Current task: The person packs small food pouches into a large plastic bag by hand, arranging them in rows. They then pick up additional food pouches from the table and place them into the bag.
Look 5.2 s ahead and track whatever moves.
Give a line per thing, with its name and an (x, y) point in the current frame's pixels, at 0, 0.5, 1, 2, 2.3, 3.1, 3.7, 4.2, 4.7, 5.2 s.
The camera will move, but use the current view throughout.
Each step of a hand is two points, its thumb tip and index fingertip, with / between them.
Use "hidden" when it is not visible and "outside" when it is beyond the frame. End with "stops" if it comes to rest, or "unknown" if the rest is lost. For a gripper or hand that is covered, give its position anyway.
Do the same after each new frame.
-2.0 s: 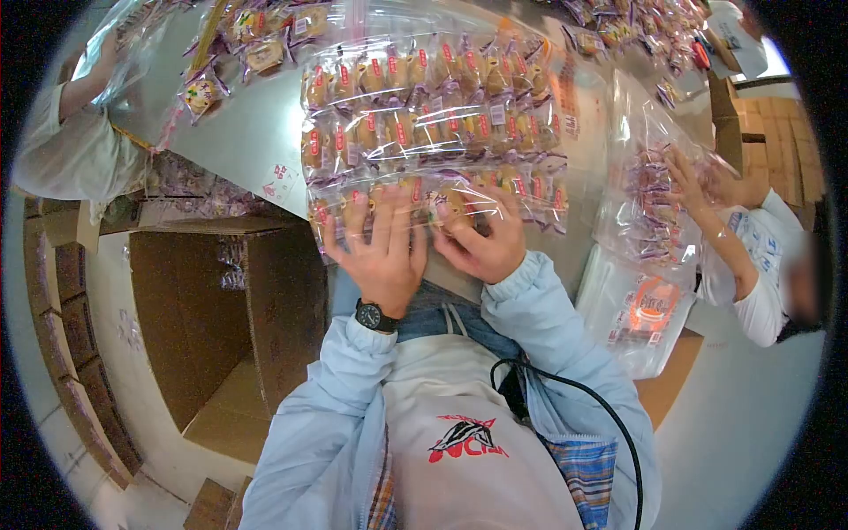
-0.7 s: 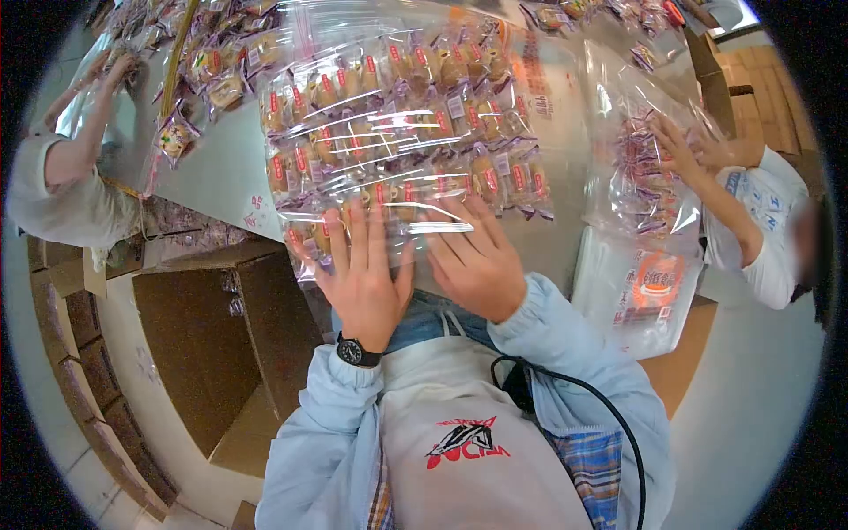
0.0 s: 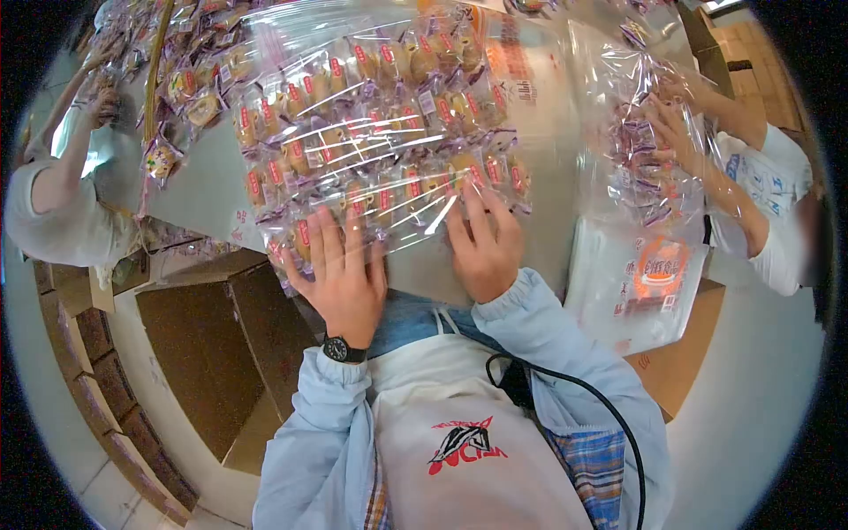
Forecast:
left hand: (371, 247)/(346, 210) (372, 270)/(370, 250) (479, 242)/(491, 210) (496, 223)/(506, 190) (471, 239)/(486, 196) (485, 219)/(492, 190) (469, 221)/(477, 188) (451, 251)/(449, 212) (440, 257)/(437, 213) (453, 257)/(461, 210)
right hand: (463, 222)/(451, 197) (452, 233)/(443, 206) (523, 199)/(524, 182) (529, 224)/(531, 201) (517, 214)/(529, 194) (517, 219)/(527, 213) (499, 207)/(521, 192) (493, 212)/(528, 183) (482, 215)/(486, 189) (480, 208)/(486, 190)

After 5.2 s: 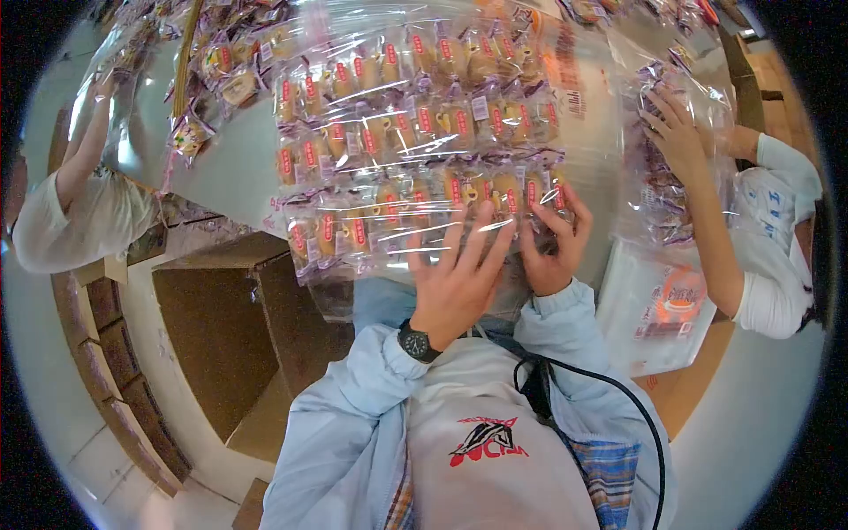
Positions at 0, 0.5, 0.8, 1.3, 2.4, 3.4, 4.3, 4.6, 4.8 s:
left hand: (491, 266)/(506, 221) (490, 263)/(505, 219) (496, 270)/(505, 218) (501, 263)/(509, 217) (488, 258)/(510, 215) (529, 255)/(553, 230) (410, 300)/(411, 295) (437, 278)/(451, 248) (449, 244)/(474, 207)
right hand: (522, 220)/(532, 203) (522, 221)/(534, 202) (523, 221)/(534, 201) (528, 225)/(554, 201) (522, 222)/(538, 204) (563, 241)/(569, 221) (472, 280)/(469, 248) (484, 246)/(492, 201) (495, 235)/(486, 191)

